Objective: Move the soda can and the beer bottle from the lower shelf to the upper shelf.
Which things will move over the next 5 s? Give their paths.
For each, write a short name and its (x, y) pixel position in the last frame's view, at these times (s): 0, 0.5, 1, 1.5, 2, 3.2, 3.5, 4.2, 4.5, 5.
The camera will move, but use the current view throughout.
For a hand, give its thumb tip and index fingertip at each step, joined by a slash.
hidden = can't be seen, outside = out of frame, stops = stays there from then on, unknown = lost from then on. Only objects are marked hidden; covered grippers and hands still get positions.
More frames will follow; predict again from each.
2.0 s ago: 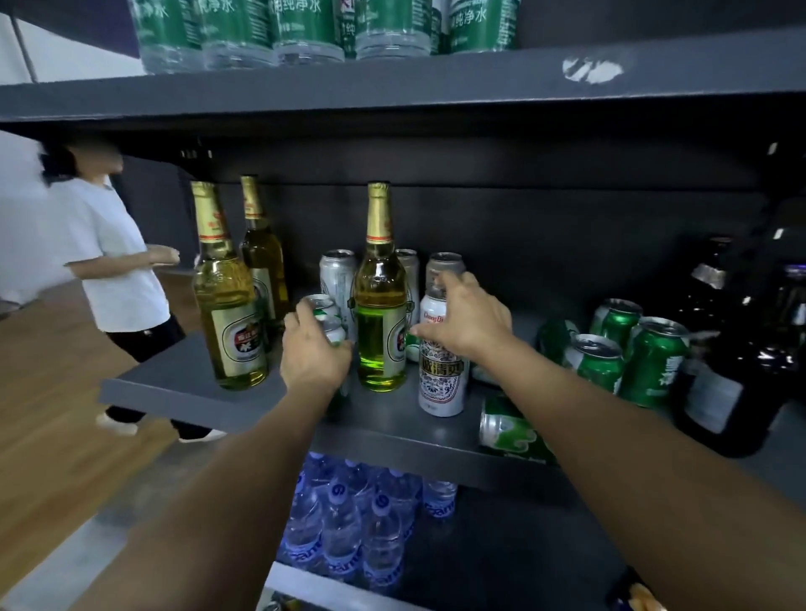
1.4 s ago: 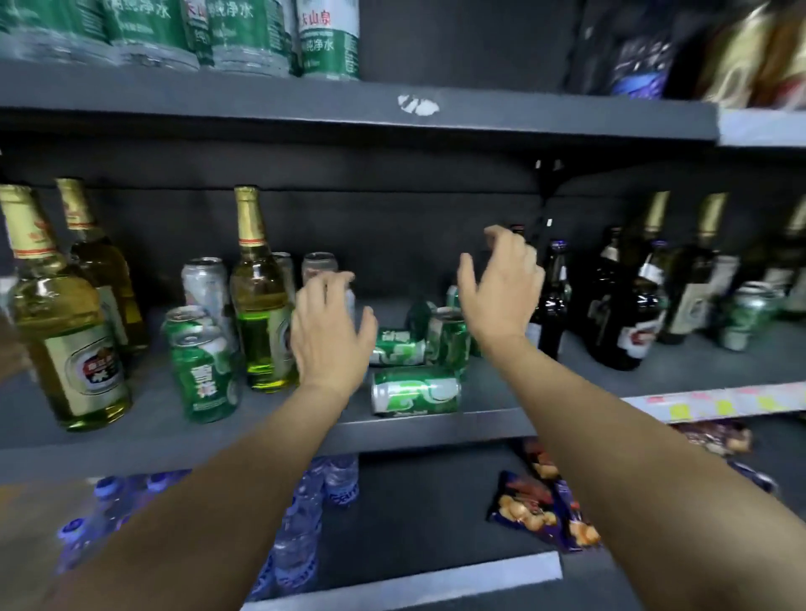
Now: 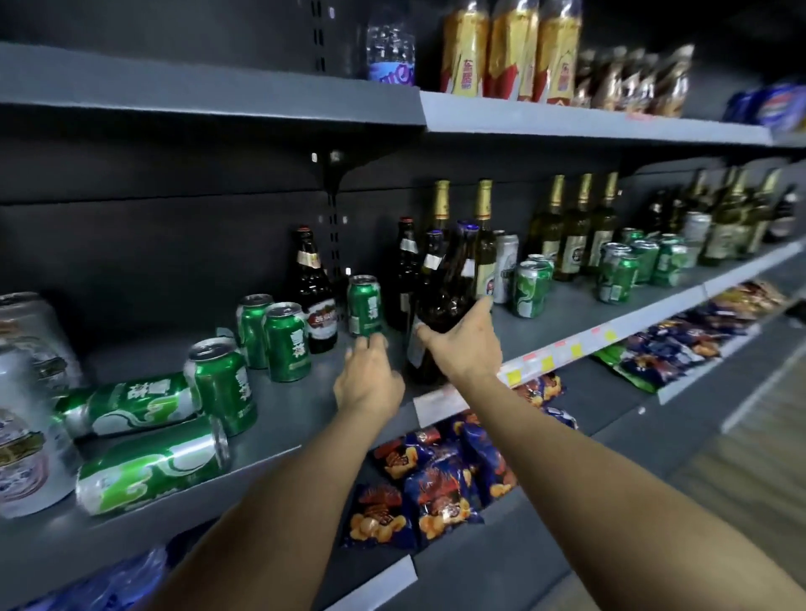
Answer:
dark beer bottle with blue cap: (445, 309) (705, 369) outside outside outside outside (793, 209) (769, 212) stops
dark beer bottle with blue cap: (783, 214) (783, 214) (783, 214) (783, 214) (783, 214) (783, 214) (783, 214) (783, 214) (777, 213) (754, 211)
left hand: (386, 366)/(383, 342) (606, 397)/(601, 374) outside outside outside (804, 242)/(785, 228) unknown
right hand: (417, 323)/(464, 311) (669, 377)/(723, 361) outside outside outside (803, 221)/outside (778, 220)/(793, 208) (799, 198)/(794, 194) (776, 219)/(782, 202) (753, 217)/(759, 201)

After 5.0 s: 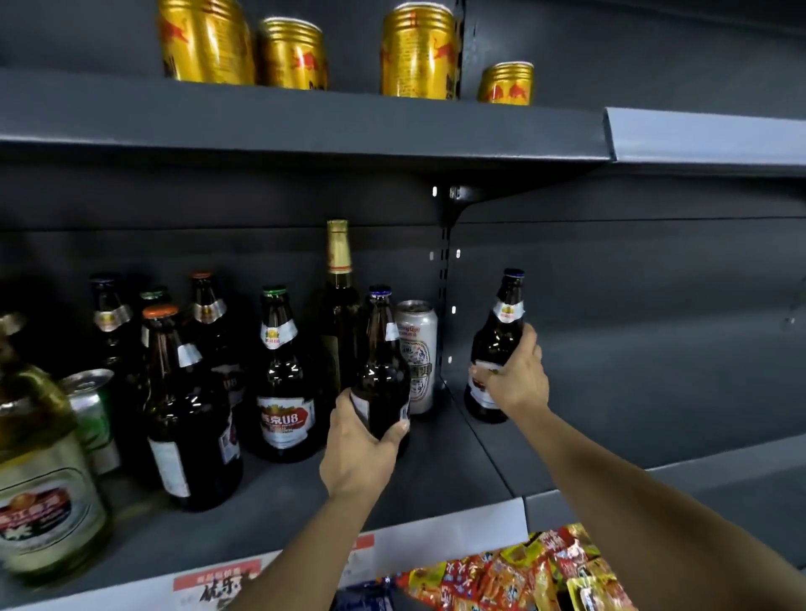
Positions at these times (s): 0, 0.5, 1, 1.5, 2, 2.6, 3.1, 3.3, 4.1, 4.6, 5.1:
dark beer bottle with blue cap: (380, 372) (383, 371) (395, 364) (414, 346) (435, 355) hidden hidden hidden hidden hidden hidden
tall white beer can: (417, 355) (417, 355) (460, 381) (466, 385) (364, 398) hidden hidden hidden hidden hidden hidden
left hand: (403, 418)/(353, 388) (404, 415)/(349, 387) (415, 403)/(367, 388) (432, 392)/(382, 367) (275, 448)/(267, 434) unknown
right hand: (472, 369)/(519, 323) (431, 322)/(463, 287) (433, 361)/(474, 351) (441, 398)/(484, 365) (327, 423)/(383, 384) unknown

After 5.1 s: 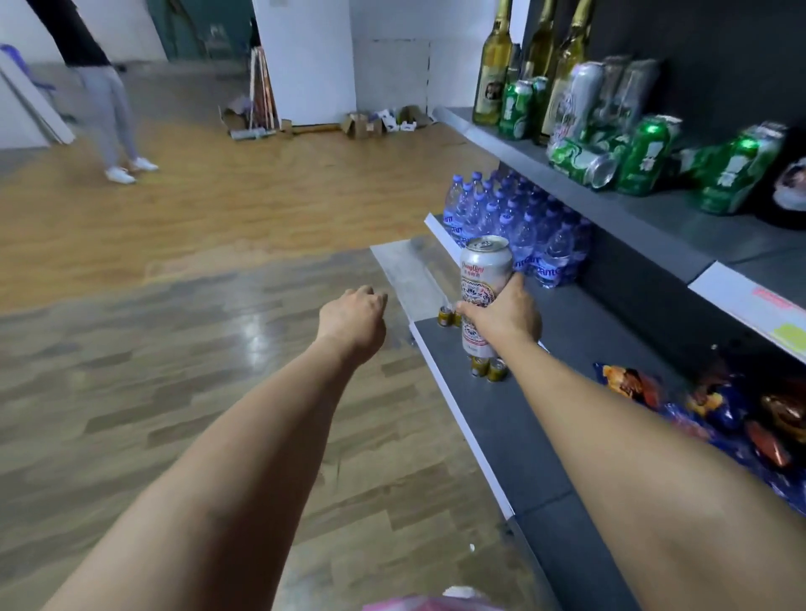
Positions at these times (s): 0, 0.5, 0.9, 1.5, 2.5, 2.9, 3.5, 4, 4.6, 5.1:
tall white beer can: (485, 295) (462, 189) (477, 128) (535, 100) stops
golden beer bottle with gold foil neck: (494, 65) (494, 65) (494, 65) (494, 65) (494, 65) (497, 55) (476, 21) (546, 146) outside hidden
left hand: (375, 306)/(378, 299) (382, 202)/(388, 200) (392, 156)/(398, 155) (493, 119)/(492, 94) (488, 85)/(482, 82) (478, 97)/(471, 90) (457, 117)/(461, 107) (493, 221)/(518, 215) (536, 525)/(602, 585) unknown
right hand: (455, 300)/(502, 284) (439, 191)/(477, 184) (455, 127)/(495, 125) (514, 96)/(561, 91) (489, 61)/(514, 47) (475, 60)/(526, 42) (449, 43)/(479, 38) (510, 155)/(549, 164) (550, 578)/outside unknown

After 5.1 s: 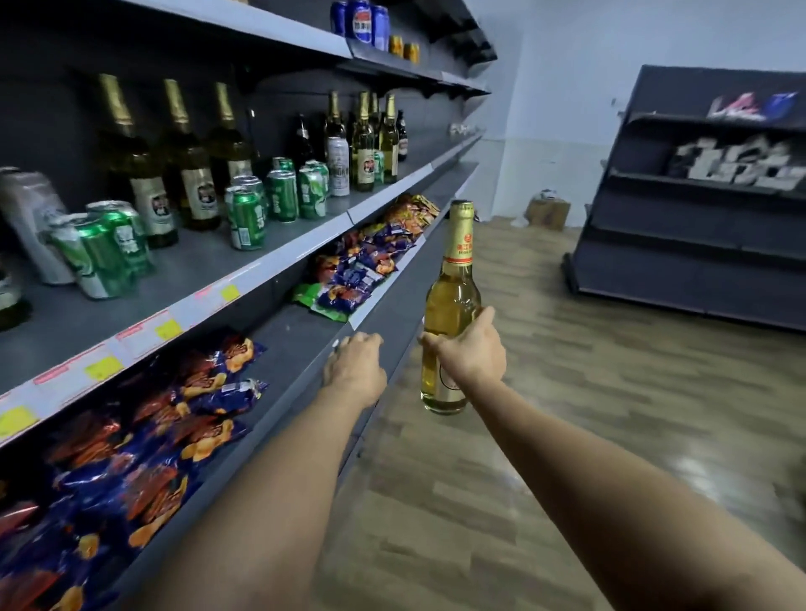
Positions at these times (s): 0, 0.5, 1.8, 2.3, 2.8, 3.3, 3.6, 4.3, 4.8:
golden beer bottle with gold foil neck: (451, 311) (444, 228) (286, 166) (292, 170) stops
dark beer bottle with blue cap: outside outside outside outside outside outside outside outside (234, 229)
left hand: (372, 363)/(377, 336) (394, 281)/(392, 265) (298, 194)/(279, 191) (294, 197)/(278, 198) (168, 257)/(142, 264) outside outside outside (206, 290)/(184, 291)
right hand: (418, 331)/(469, 324) (423, 240)/(456, 233) (283, 182)/(293, 168) (294, 163)/(306, 146) (184, 185)/(167, 160) outside outside outside (205, 231)/(244, 215)

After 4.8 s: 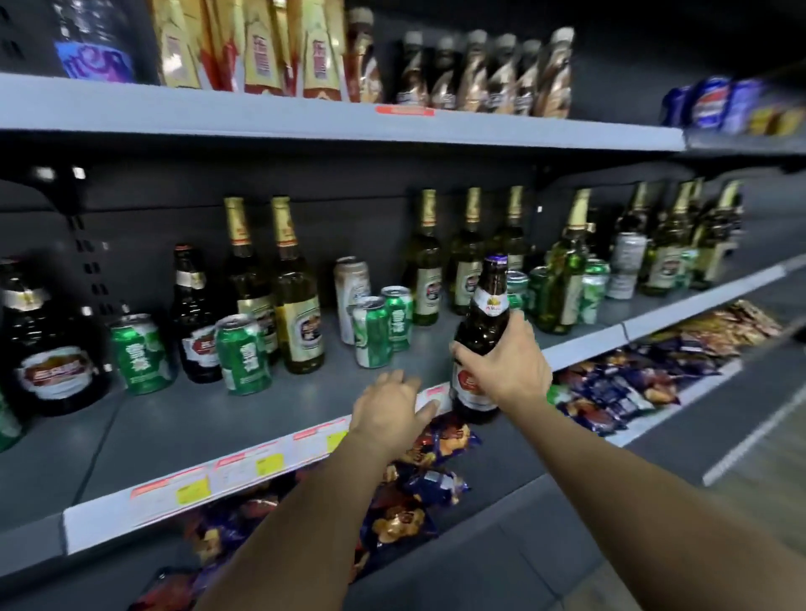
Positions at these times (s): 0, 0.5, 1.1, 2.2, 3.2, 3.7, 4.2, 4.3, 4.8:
dark beer bottle with blue cap: (481, 343) (790, 351) (756, 284) outside (743, 235) (750, 236) (750, 236) (750, 236) hidden
left hand: (436, 397)/(418, 387) (702, 385)/(673, 379) (687, 318)/(666, 314) (794, 275)/(777, 273) (740, 255)/(720, 244) (745, 258)/(724, 251) (753, 284)/(731, 282) (754, 294)/(731, 293) (780, 384)/(755, 384)
right hand: (453, 340)/(496, 329) (751, 340)/outside (730, 278)/(768, 270) outside (734, 239)/(742, 225) (750, 254)/(752, 240) (753, 263)/(741, 255) (748, 272)/(731, 262) (762, 358)/(720, 337)

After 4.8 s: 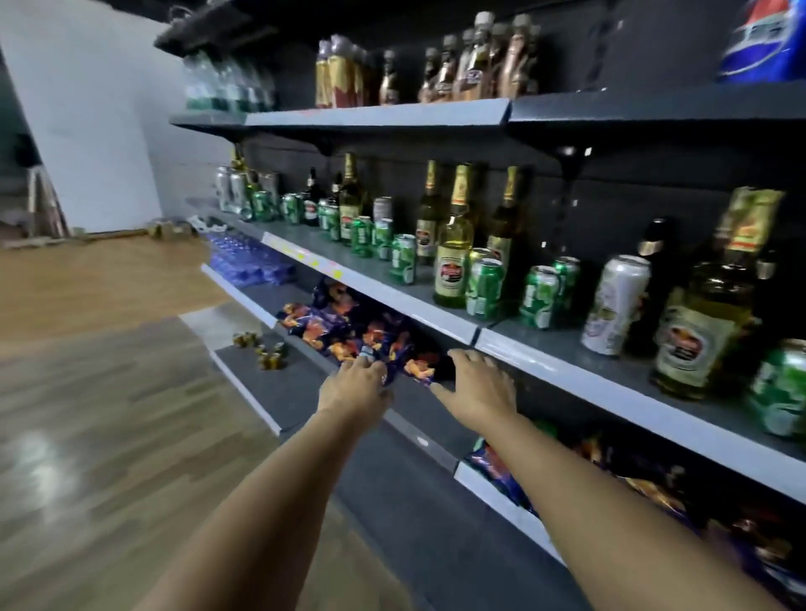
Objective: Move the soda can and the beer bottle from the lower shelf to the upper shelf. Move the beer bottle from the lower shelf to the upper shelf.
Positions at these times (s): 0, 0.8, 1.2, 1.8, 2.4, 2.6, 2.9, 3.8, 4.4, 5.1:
dark beer bottle with red cap: (311, 199) (311, 199) (311, 199) (311, 199) (311, 199) (311, 199) (311, 197) (293, 196) (282, 272) (394, 360)
left hand: (390, 386)/(381, 367) (287, 277)/(280, 273) (264, 255)/(259, 253) (259, 232)/(260, 230) (289, 207)/(293, 200) (292, 202)/(297, 198) (290, 212)/(293, 207) (286, 219)/(294, 210) (282, 272)/(296, 271) (414, 351)/(430, 355)
right hand: (429, 379)/(447, 349) (312, 272)/(325, 259) (292, 244)/(305, 234) (291, 206)/(304, 197) (299, 193)/(314, 188) (301, 191)/(318, 186) (304, 195)/(325, 192) (289, 196)/(305, 194) (285, 262)/(289, 265) (396, 339)/(387, 350)

